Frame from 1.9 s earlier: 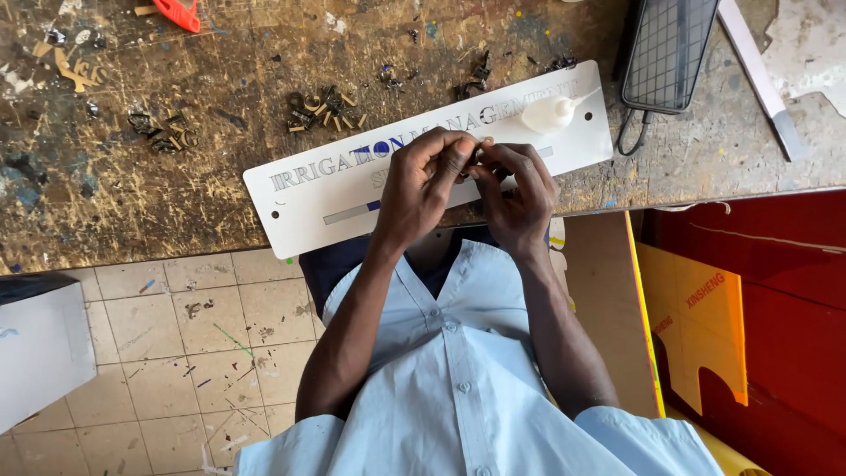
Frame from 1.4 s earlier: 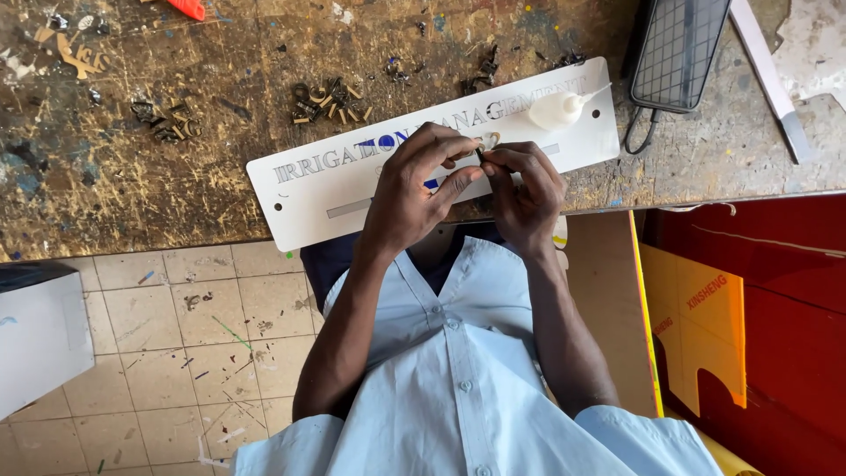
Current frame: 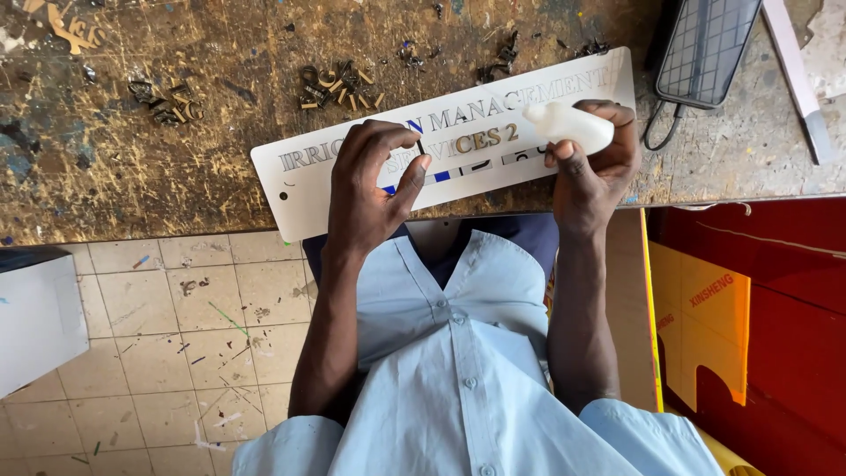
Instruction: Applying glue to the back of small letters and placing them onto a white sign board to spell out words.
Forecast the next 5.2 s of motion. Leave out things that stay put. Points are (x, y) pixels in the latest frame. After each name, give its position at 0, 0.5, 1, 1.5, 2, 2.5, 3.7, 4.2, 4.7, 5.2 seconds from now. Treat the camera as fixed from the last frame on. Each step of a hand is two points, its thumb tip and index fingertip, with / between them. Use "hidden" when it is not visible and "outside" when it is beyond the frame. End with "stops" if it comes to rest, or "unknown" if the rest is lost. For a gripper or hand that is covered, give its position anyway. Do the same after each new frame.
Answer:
white glue bottle: (574, 127) (540, 138) (531, 140) (528, 141) (530, 142) (530, 146) (559, 139) (567, 129) stops
small dark letter I: (420, 147) (427, 143) (425, 143) (426, 143) (425, 142) (425, 143) (438, 148) (449, 147) stops
left hand: (425, 158)/(421, 136) (431, 155)/(427, 135) (430, 154)/(425, 136) (429, 153)/(427, 133) (429, 152)/(426, 132) (430, 151)/(427, 133) (441, 157)/(438, 139) (455, 157)/(446, 141) stops
right hand: (566, 144)/(589, 111) (539, 151)/(550, 129) (526, 153)/(545, 131) (523, 154)/(543, 132) (523, 154)/(543, 132) (524, 155)/(544, 133) (557, 148)/(571, 124) (554, 145)/(587, 127) stops

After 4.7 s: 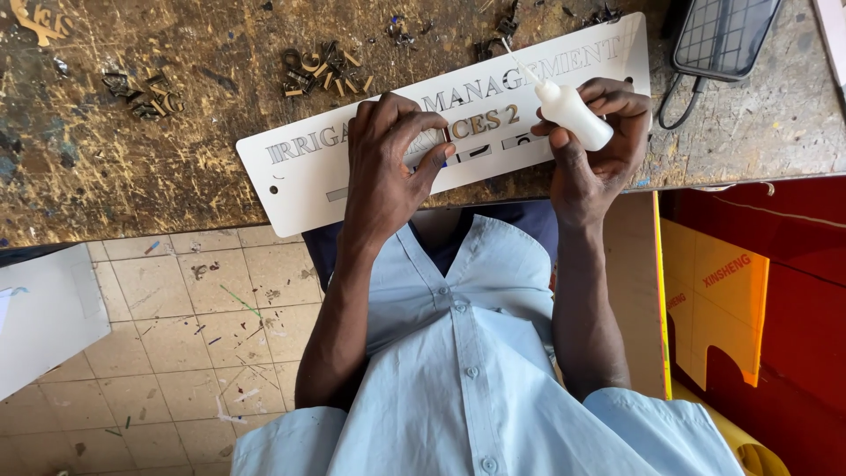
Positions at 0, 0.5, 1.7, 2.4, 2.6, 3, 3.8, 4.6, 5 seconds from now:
white glue bottle: (574, 116) (575, 117) (575, 119) (577, 119) (579, 117) (579, 118) (578, 118) (570, 117) (558, 123)
left hand: (454, 145)/(444, 131) (453, 144)/(444, 130) (450, 147)/(441, 128) (453, 142)/(444, 128) (454, 142)/(446, 126) (453, 141)/(444, 127) (454, 142)/(444, 125) (430, 145)/(432, 129) (434, 144)/(431, 128)
right hand: (560, 134)/(597, 112) (562, 135)/(595, 110) (563, 138)/(595, 113) (565, 137)/(597, 112) (569, 135)/(598, 112) (568, 134)/(598, 112) (568, 134)/(597, 114) (553, 133)/(603, 111) (532, 132)/(558, 90)

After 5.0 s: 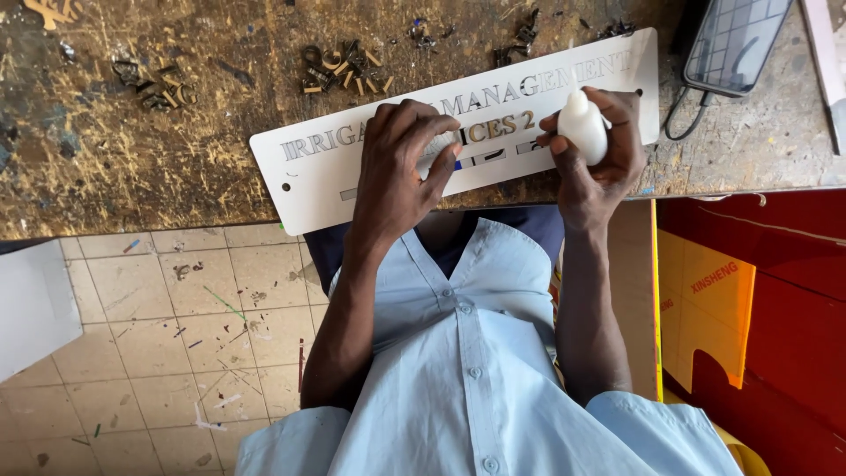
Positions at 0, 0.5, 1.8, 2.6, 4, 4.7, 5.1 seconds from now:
white glue bottle: (582, 128) (584, 128) (584, 126) (586, 121) (603, 117) (569, 123) (555, 126)
small gold letter V: hidden hidden hidden hidden (466, 123) (418, 143) (421, 149)
left hand: (456, 145)/(454, 129) (470, 144)/(463, 130) (471, 148)/(464, 121) (407, 124)/(434, 107) (455, 124)/(469, 111) (427, 155)/(420, 127) (429, 160)/(418, 139)
right hand: (557, 136)/(581, 96) (560, 139)/(581, 102) (558, 137)/(580, 97) (561, 129)/(595, 87) (584, 122)/(621, 79) (548, 136)/(586, 106) (551, 136)/(560, 109)

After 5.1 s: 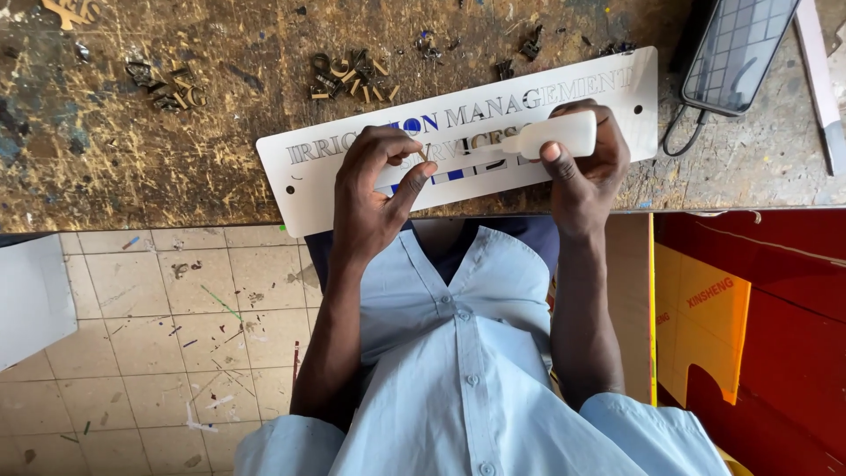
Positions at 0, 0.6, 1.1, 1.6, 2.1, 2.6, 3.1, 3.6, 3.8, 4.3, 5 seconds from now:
white glue bottle: (556, 136) (540, 144) (536, 144) (536, 145) (536, 145) (542, 148) (543, 149) (546, 149) (546, 149) (557, 149) (583, 139)
small gold letter V: (424, 155) (421, 153) (422, 153) (424, 153) (425, 153) (424, 153) (425, 152) (425, 152) (425, 152) (427, 152) (456, 147)
left hand: (432, 166)/(422, 145) (430, 165)/(421, 142) (432, 165)/(424, 145) (434, 163)/(425, 144) (433, 164)/(425, 145) (434, 165)/(426, 145) (433, 163)/(426, 146) (434, 163)/(425, 146) (431, 162)/(423, 147) (432, 162)/(424, 147) (467, 155)/(455, 144)
right hand: (552, 146)/(562, 120) (525, 155)/(545, 130) (519, 154)/(539, 131) (520, 156)/(540, 132) (520, 156)/(541, 132) (525, 157)/(543, 133) (527, 158)/(546, 133) (528, 156)/(550, 131) (529, 155)/(552, 135) (543, 159)/(565, 137) (575, 152)/(594, 126)

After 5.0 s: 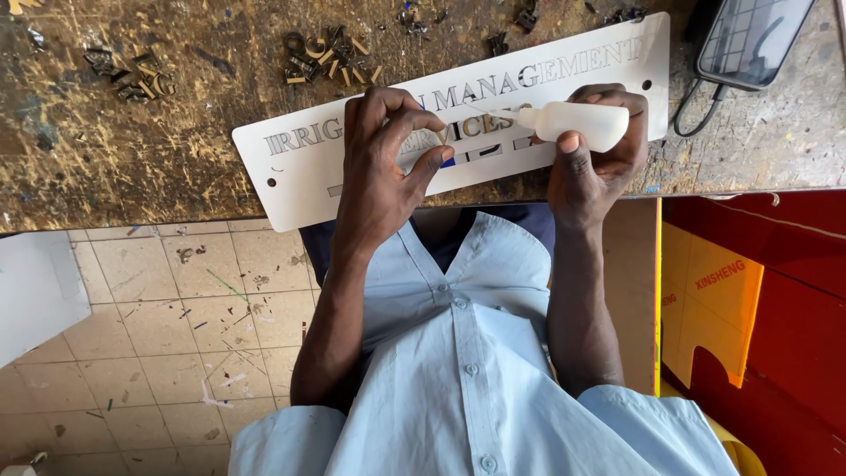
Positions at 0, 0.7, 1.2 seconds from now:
white glue bottle: (582, 126) (557, 105) (443, 18)
right hand: (572, 141)/(594, 110) (531, 128)/(576, 80) (441, 53)/outside

